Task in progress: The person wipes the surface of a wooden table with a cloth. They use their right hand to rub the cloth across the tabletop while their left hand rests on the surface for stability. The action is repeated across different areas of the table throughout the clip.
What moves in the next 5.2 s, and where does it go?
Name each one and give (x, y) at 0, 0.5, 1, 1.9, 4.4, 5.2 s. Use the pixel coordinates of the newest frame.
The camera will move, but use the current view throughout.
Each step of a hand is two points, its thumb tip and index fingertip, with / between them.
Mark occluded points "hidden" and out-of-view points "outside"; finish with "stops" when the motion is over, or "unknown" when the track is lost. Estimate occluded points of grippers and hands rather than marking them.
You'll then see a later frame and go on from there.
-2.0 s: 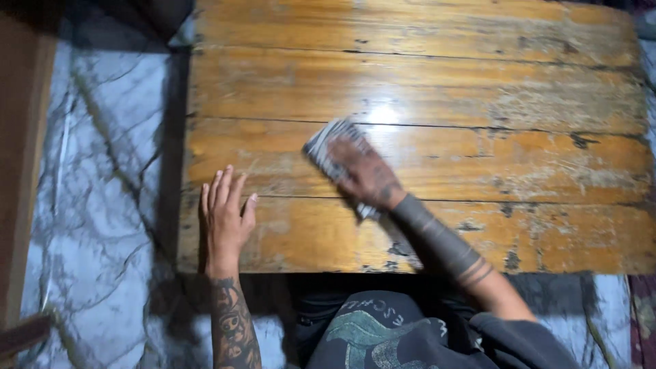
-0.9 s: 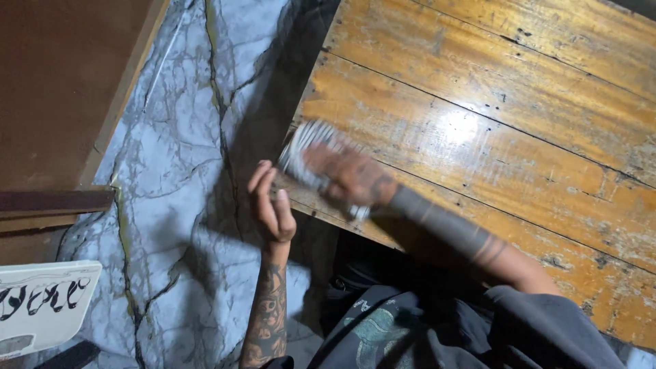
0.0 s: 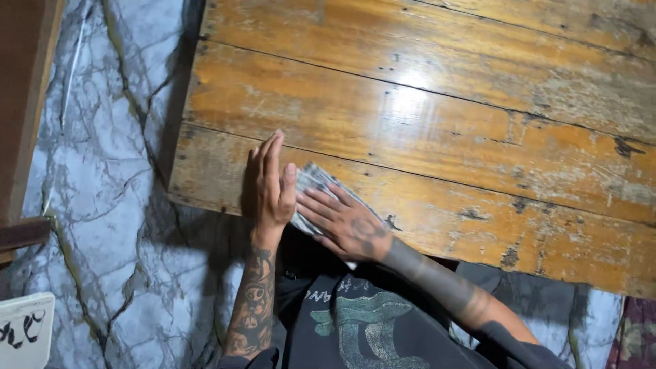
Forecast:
black and white checked cloth: (330, 205) (379, 199) (461, 199) outside (502, 142) (342, 127)
left hand: (291, 165)/(285, 137) (360, 160)/(357, 135) (449, 182)/(455, 157) (535, 197)/(549, 173) unknown
right hand: (317, 233)/(299, 201) (367, 221)/(364, 185) (436, 210)/(454, 175) (644, 246)/outside (487, 155)/(499, 119) (339, 149)/(330, 114)

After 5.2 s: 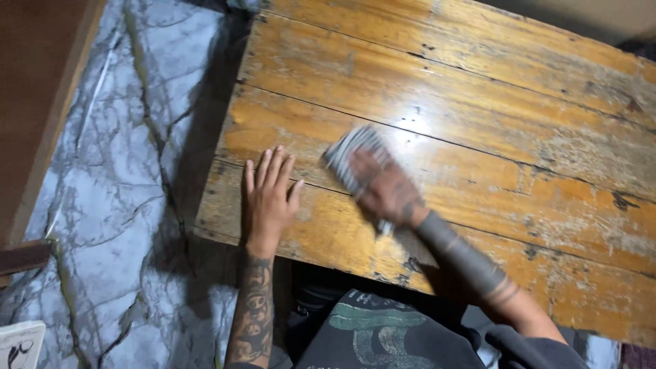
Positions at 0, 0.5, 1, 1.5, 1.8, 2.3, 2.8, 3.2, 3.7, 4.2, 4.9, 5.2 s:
black and white checked cloth: (362, 170) (272, 145) (276, 60) (453, 96) (585, 146) outside (655, 95) (521, 50) outside (261, 32) (431, 92) (537, 117)
left hand: (303, 182)/(293, 157) (238, 181)/(227, 158) (258, 178)/(238, 152) (404, 162)/(406, 130) (493, 173)/(498, 146) (526, 175)/(532, 149) (458, 138)/(466, 112) (334, 110)/(327, 82) (313, 110)/(305, 85) (254, 89)/(242, 67) (416, 137)/(421, 107) (508, 197)/(510, 171)
right hand: (358, 190)/(351, 157) (279, 168)/(260, 135) (257, 72)/(253, 38) (434, 102)/(449, 72) (563, 143)/(584, 122) outside (631, 88)/(654, 71) (497, 51)/(515, 23) (339, 1)/outside (247, 53)/(236, 15) (412, 104)/(417, 72) (517, 120)/(532, 93)

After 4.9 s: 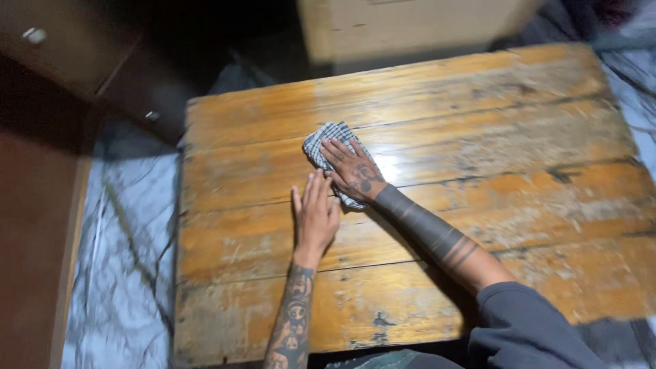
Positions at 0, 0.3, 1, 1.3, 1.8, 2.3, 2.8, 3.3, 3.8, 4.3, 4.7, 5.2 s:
black and white checked cloth: (338, 159) (440, 138) (607, 136) (627, 191) (460, 208) (267, 225) (180, 299) (294, 304) (504, 279) outside (646, 187) (488, 189)
left hand: (337, 202)/(330, 177) (440, 222)/(433, 197) (449, 222)/(446, 199) (443, 230)/(437, 206) (298, 264)/(288, 242) (221, 313)/(205, 303) (169, 356)/(141, 353) (286, 308)/(281, 295) (461, 299)/(463, 271) (523, 277)/(527, 247) (526, 262)/(532, 237) (412, 235)/(407, 208)
right hand: (327, 174)/(319, 150) (425, 148)/(424, 123) (590, 136)/(600, 113) (598, 191)/(612, 168) (436, 218)/(445, 188) (254, 243)/(247, 215) (173, 330)/(154, 303) (286, 344)/(278, 314) (485, 293)/(489, 261) (638, 255)/(651, 229) (623, 189)/(635, 162) (465, 200)/(472, 169)

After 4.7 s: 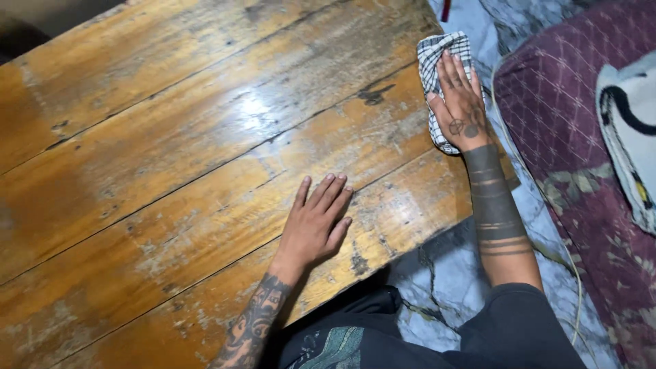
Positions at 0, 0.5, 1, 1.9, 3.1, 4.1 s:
black and white checked cloth: (449, 87) (301, 145) (128, 262) outside (409, 11) (125, 53)
left hand: (349, 219)/(351, 189) (231, 234)/(215, 205) (79, 331)/(40, 318) outside (253, 110)/(235, 71) (39, 230)/(3, 209)
right hand: (431, 96)/(436, 61) (284, 165)/(276, 126) (125, 286)/(95, 259) outside (388, 14)/outside (100, 74)/(86, 32)

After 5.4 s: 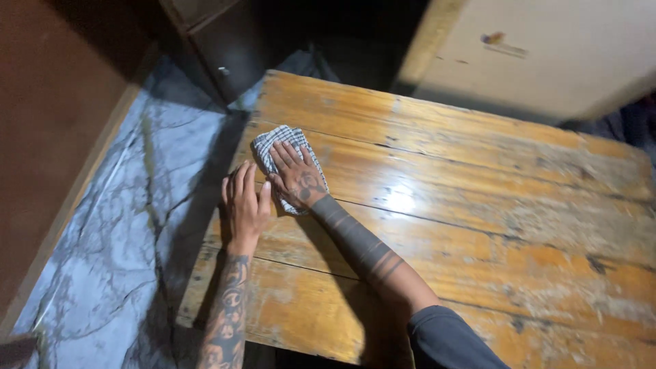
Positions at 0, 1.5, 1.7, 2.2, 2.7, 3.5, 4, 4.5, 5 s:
black and white checked cloth: (288, 164) outside (639, 304) (426, 244) (239, 206) (356, 315) outside outside (585, 273)
left hand: (268, 183)/(255, 164) (466, 231)/(464, 205) (454, 243)/(456, 220) (288, 260)/(283, 236) (207, 295)/(197, 276) (334, 308)/(331, 287) outside/(528, 351) outside/(592, 356) (465, 268)/(465, 242)
right hand: (270, 177)/(270, 148) (648, 274)/outside (609, 292)/(638, 276) (399, 245)/(417, 220) (213, 224)/(218, 191) (331, 336)/(335, 299) (563, 367)/(586, 346) outside (556, 271)/(575, 246)

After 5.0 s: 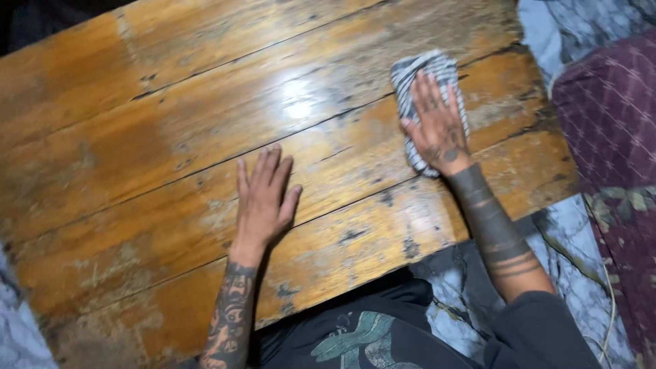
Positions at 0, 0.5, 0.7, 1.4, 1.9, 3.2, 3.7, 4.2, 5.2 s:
black and white checked cloth: (428, 107) (203, 211) (135, 248) (41, 194) (269, 85) outside (125, 44) outside (199, 103)
left hand: (301, 186)/(292, 156) (142, 258)/(112, 237) (99, 291)/(62, 279) (74, 288)/(36, 280) (245, 154)/(223, 125) (220, 142)/(200, 114) (114, 275)/(61, 262) (77, 286)/(41, 272) (200, 204)/(175, 178)
right hand: (403, 121)/(410, 82) (189, 238)/(172, 202) (124, 278)/(99, 245) (28, 219)/outside (250, 100)/(242, 63) outside (99, 59)/(87, 20) outside (182, 122)/(167, 88)

